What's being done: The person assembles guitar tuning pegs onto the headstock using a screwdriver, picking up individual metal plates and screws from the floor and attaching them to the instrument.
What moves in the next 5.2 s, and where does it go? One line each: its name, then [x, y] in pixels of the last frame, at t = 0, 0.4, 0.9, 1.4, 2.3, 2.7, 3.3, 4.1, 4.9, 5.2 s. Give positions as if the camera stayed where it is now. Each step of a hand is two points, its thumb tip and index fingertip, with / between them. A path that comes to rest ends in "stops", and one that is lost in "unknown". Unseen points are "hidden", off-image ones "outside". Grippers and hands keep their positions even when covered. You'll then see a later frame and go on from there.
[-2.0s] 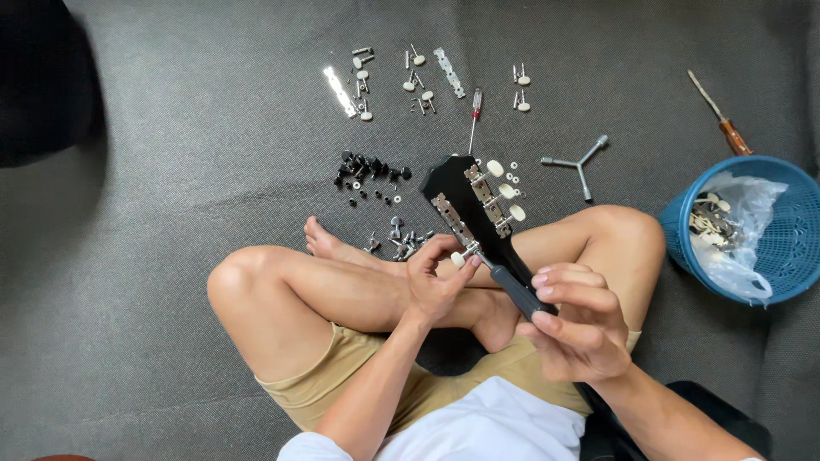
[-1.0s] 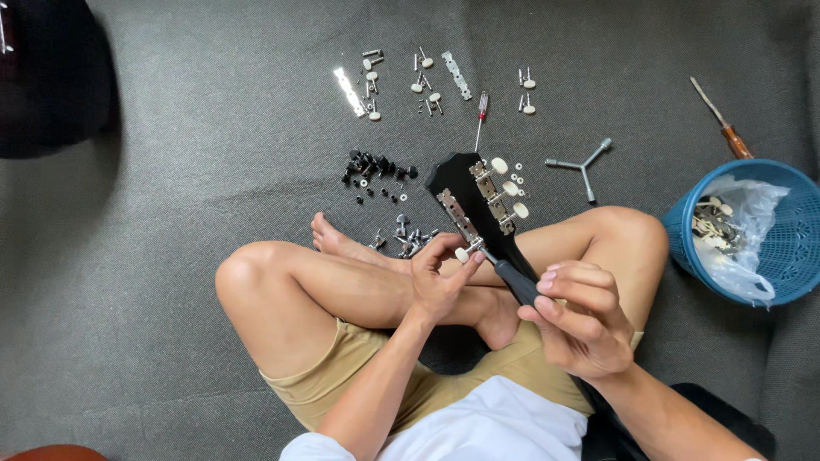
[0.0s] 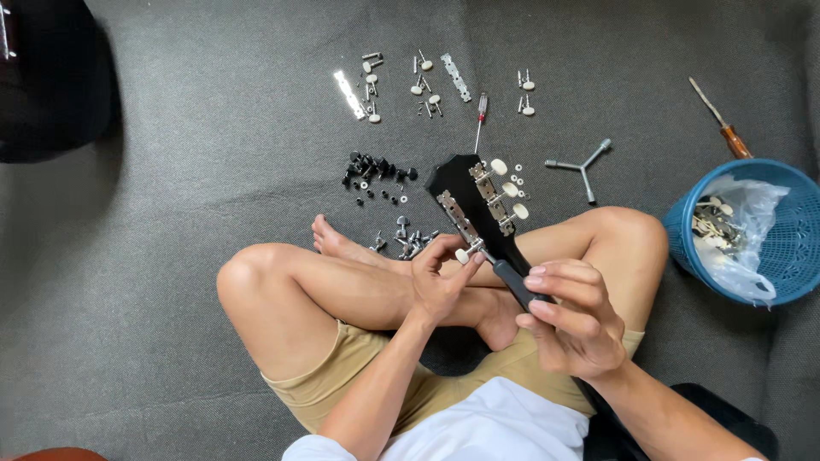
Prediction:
right hand: [526, 320]/[538, 308] [537, 305]/[550, 303] [525, 313]/[546, 311] [522, 320]/[536, 312] [528, 311]/[540, 310] [536, 319]/[540, 308] [547, 302]/[543, 304] [525, 309]/[533, 306] [526, 324]/[536, 311] [530, 309]/[536, 310]

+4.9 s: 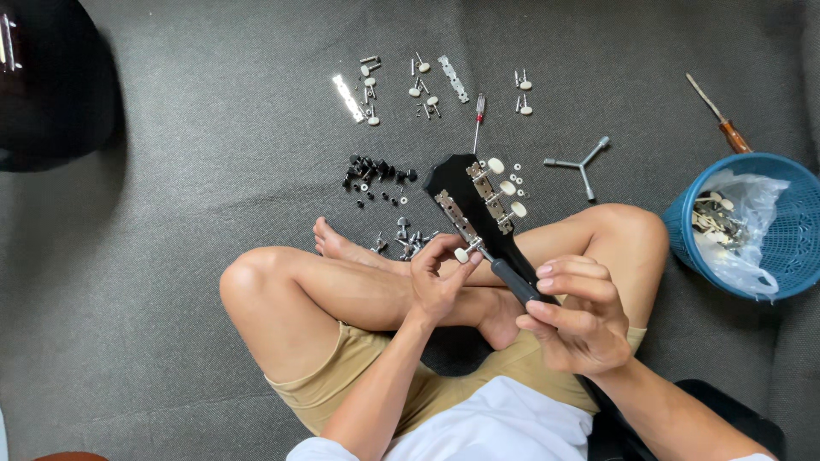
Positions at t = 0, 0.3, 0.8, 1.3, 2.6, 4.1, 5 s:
right hand: [524, 321]/[533, 307] [527, 306]/[533, 306] [522, 310]/[530, 304] [520, 306]/[532, 304] [516, 311]/[531, 303] [521, 304]/[534, 306] [524, 310]/[525, 300]

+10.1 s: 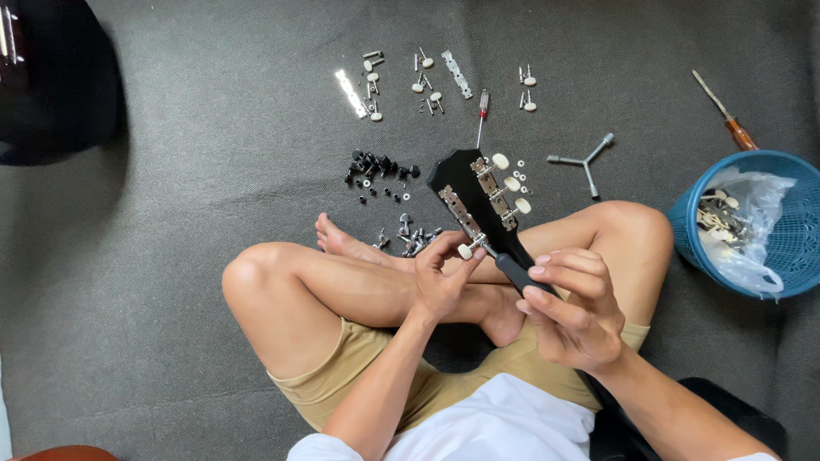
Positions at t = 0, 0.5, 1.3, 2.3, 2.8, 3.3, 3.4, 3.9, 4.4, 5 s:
black-handled screwdriver: [516, 274] [515, 274] [518, 274] [516, 258] [503, 256] [529, 254] [569, 223] [573, 65] [557, 44] [592, 17]
metal string post: hidden hidden hidden hidden hidden [453, 219] [447, 217] [475, 97] [497, 76] [521, 54]
left hand: [483, 249]/[475, 240] [482, 249]/[475, 242] [483, 249]/[474, 240] [484, 250]/[473, 244] [467, 234]/[474, 234] [446, 224]/[449, 224] [444, 220]/[446, 220] [469, 104]/[468, 105] [511, 54]/[509, 53] [441, 65]/[446, 86]
right hand: [520, 295]/[525, 291] [525, 292]/[536, 291] [532, 290]/[540, 291] [495, 258]/[487, 252] [480, 247]/[480, 250] [509, 234]/[510, 243] [543, 198]/[546, 205] [551, 63]/[555, 61] [540, 39]/[536, 40] [575, 2]/[571, 2]

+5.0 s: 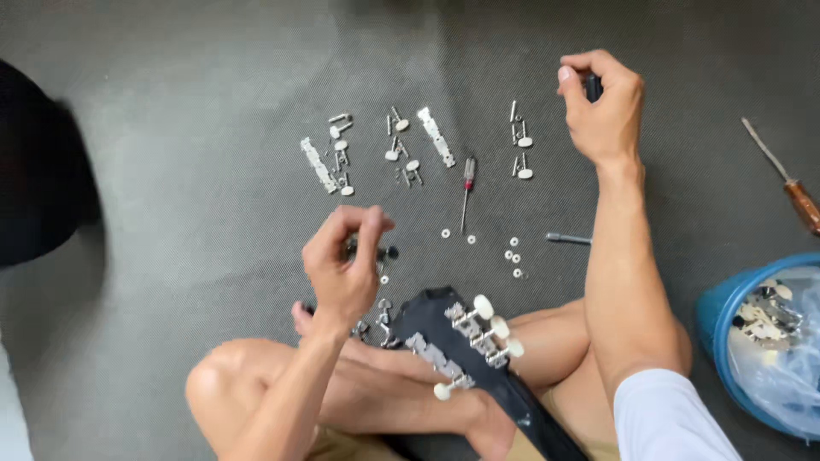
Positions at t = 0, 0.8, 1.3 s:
black-handled screwdriver: [591, 87] [637, 387] outside
tuning peg with white knob: [446, 389] [444, 393] [482, 449]
left hand: [375, 212]/[386, 229] [419, 424]/[432, 438] outside
right hand: [566, 69]/[562, 66] [587, 368]/[575, 350] outside

